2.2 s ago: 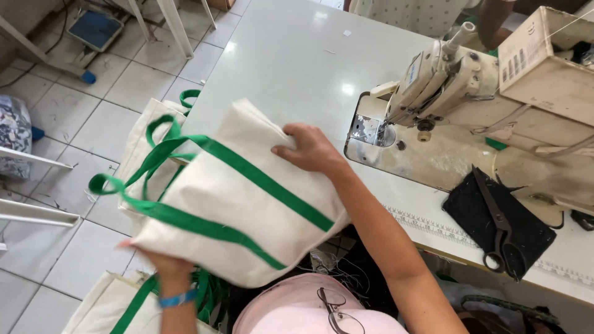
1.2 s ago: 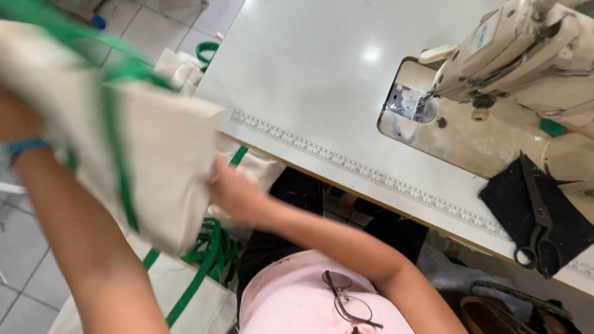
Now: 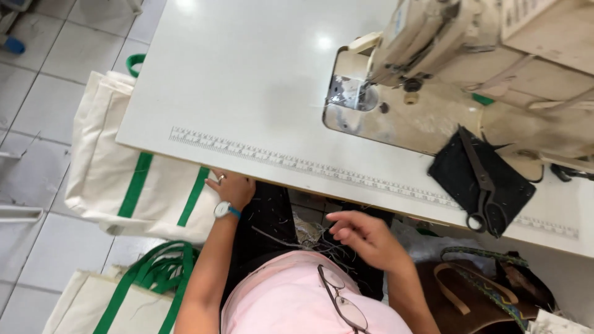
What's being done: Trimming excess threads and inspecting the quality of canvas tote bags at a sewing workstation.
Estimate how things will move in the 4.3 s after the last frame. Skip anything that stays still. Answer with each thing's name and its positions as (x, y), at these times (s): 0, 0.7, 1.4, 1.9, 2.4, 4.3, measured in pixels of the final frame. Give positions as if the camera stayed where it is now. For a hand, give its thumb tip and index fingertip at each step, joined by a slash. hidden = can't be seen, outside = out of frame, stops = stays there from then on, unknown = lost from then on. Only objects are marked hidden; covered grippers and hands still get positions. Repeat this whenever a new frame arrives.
cream canvas tote bag with green handles: (121, 311) (121, 311) (121, 311) (121, 311) (121, 311) outside
left hand: (253, 177)/(243, 179) (297, 219)/(286, 184) (217, 181)/(217, 168) (195, 164)/(199, 164) (262, 225)/(261, 216) outside
right hand: (342, 233)/(330, 219) (330, 247)/(341, 220) (314, 215)/(316, 212) (317, 216)/(318, 214) (331, 189)/(331, 186) (310, 212)/(311, 210)

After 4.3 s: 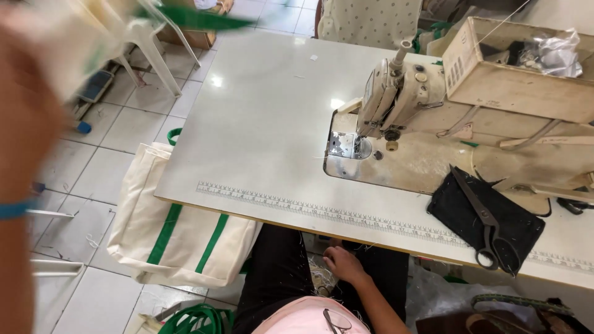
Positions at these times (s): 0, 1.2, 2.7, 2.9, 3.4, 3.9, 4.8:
cream canvas tote bag with green handles: (79, 37) (200, 139) (202, 140) (201, 143) stops
large black scissors: (486, 219) (480, 215) (301, 224) (304, 227) (310, 234) (298, 234) (356, 236)
left hand: (43, 46)/(50, 27) (279, 226)/(276, 186) (257, 186)/(258, 184) (260, 190)/(259, 188) (255, 183)/(256, 184) (252, 190)/(257, 192) (111, 186)/(101, 169)
right hand: (324, 259)/(324, 257) (490, 249)/(504, 231) (323, 260)/(327, 251) (322, 263)/(329, 256) (331, 272)/(340, 268) (332, 260)/(322, 276) (365, 281)/(370, 283)

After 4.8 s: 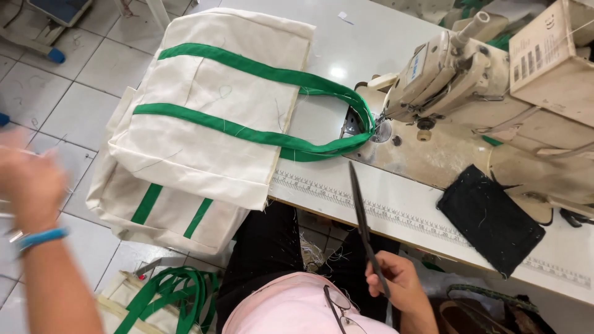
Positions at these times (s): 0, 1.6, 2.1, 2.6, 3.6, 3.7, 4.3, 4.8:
cream canvas tote bag with green handles: (212, 97) (212, 97) (212, 97) (212, 97) (216, 117) (216, 124) (196, 123) (193, 127)
large black scissors: (364, 230) (389, 220) (390, 231) (401, 228) (381, 225) (376, 225) (362, 222) (330, 171)
left hand: (90, 137)/(79, 115) (402, 321)/(449, 286) unknown
right hand: (367, 277)/(371, 279) (383, 260)/(379, 275) (375, 273)/(377, 278) (382, 269)/(383, 275) (366, 271)/(369, 275) (363, 269)/(366, 273) (353, 270)/(355, 274) (337, 200)/(327, 215)

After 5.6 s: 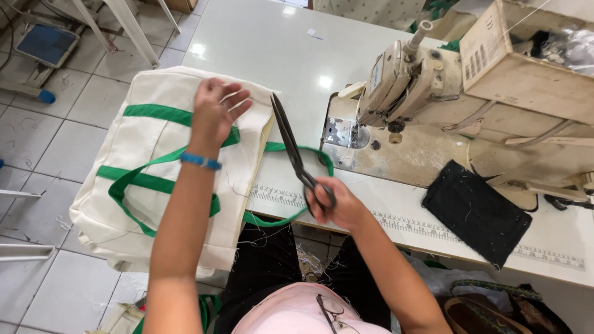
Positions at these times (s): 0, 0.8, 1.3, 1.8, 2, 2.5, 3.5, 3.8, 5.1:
cream canvas tote bag with green handles: (175, 162) (175, 162) (219, 168) (239, 165) (239, 165) (237, 167) (264, 177) (259, 178) (252, 166)
large black scissors: (297, 162) (486, 206) (496, 211) stops
left hand: (222, 82)/(223, 88) (80, 193)/(59, 167) (235, 162)/(222, 130) (310, 209)/(307, 178) (380, 287)/(399, 253) (309, 216)/(297, 207) (285, 174)/(287, 172) (308, 170)/(308, 160) (305, 173)/(313, 151)
right hand: (313, 187)/(311, 198) (505, 240)/(511, 226) (313, 227)/(305, 208) (333, 247)/(322, 226) (340, 252)/(330, 221) (330, 231)/(326, 217) (356, 268)/(361, 269) (382, 166)/(385, 159) (366, 141)/(383, 130)

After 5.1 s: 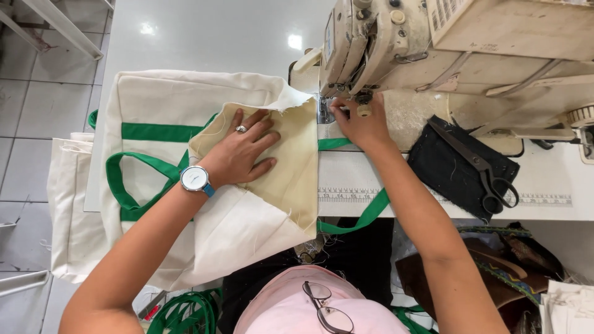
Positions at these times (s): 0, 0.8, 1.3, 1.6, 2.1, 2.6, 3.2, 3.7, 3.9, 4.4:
cream canvas tote bag with green handles: (209, 172) (212, 177) (207, 157) (221, 153) (204, 151) (207, 150) (218, 178) (219, 170) (217, 163) (215, 168)
left hand: (274, 162)/(279, 136) (118, 164)/(96, 152) (93, 120)/(82, 119) (145, 98)/(137, 91) (299, 151)/(294, 131) (282, 138)/(299, 126) (277, 138)/(300, 106) (292, 145)/(293, 133) (288, 154)/(298, 135) (289, 158)/(294, 131)
right hand: (334, 114)/(351, 98) (294, 182)/(289, 154) (291, 175)/(285, 148) (293, 164)/(291, 143) (293, 168)/(292, 139) (289, 172)/(285, 144) (318, 154)/(314, 142) (308, 176)/(308, 143) (310, 179)/(310, 145) (337, 147)/(325, 145)

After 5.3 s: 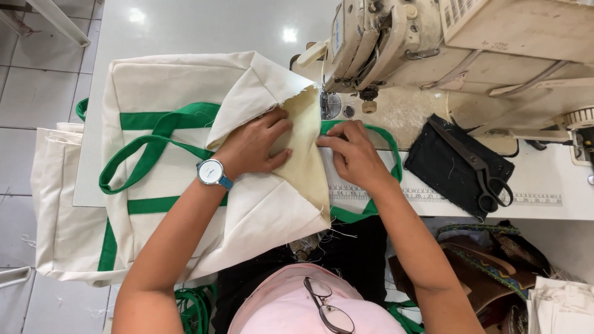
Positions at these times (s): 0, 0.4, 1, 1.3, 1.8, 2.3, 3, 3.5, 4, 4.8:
cream canvas tote bag with green handles: (212, 162) (210, 162) (208, 166) (213, 165) (215, 167) (207, 165) (234, 152) (237, 138) (240, 139) (239, 131)
left hand: (288, 153)/(292, 127) (282, 141)/(281, 133) (274, 138)/(283, 119) (269, 138)/(282, 126) (282, 138)/(290, 132) (286, 140)/(292, 112) (307, 139)/(312, 110) (316, 127)/(314, 102) (320, 124)/(315, 84) (318, 120)/(316, 72)
right hand: (335, 145)/(319, 143) (301, 167)/(293, 140) (292, 166)/(280, 144) (295, 154)/(286, 135) (292, 157)/(290, 143) (293, 154)/(288, 136) (318, 154)/(317, 136) (330, 139)/(325, 126) (367, 104)/(354, 100) (500, 124)/(501, 125)

